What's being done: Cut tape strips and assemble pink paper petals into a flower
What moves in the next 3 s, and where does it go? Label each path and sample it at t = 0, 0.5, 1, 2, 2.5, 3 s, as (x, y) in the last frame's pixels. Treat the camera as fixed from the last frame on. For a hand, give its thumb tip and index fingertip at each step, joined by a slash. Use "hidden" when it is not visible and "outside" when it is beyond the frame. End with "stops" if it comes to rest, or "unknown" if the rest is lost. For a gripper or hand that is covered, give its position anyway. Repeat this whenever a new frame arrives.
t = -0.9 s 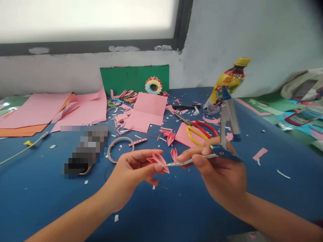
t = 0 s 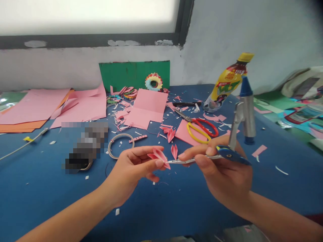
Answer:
blue and silver drawing compass: (231, 151) (234, 153) (235, 155) (238, 155) stops
right hand: (196, 155)/(207, 159) (195, 158)/(207, 162) (194, 160)/(205, 166) (198, 157)/(208, 168) (199, 156)/(211, 165) (199, 157)/(209, 169)

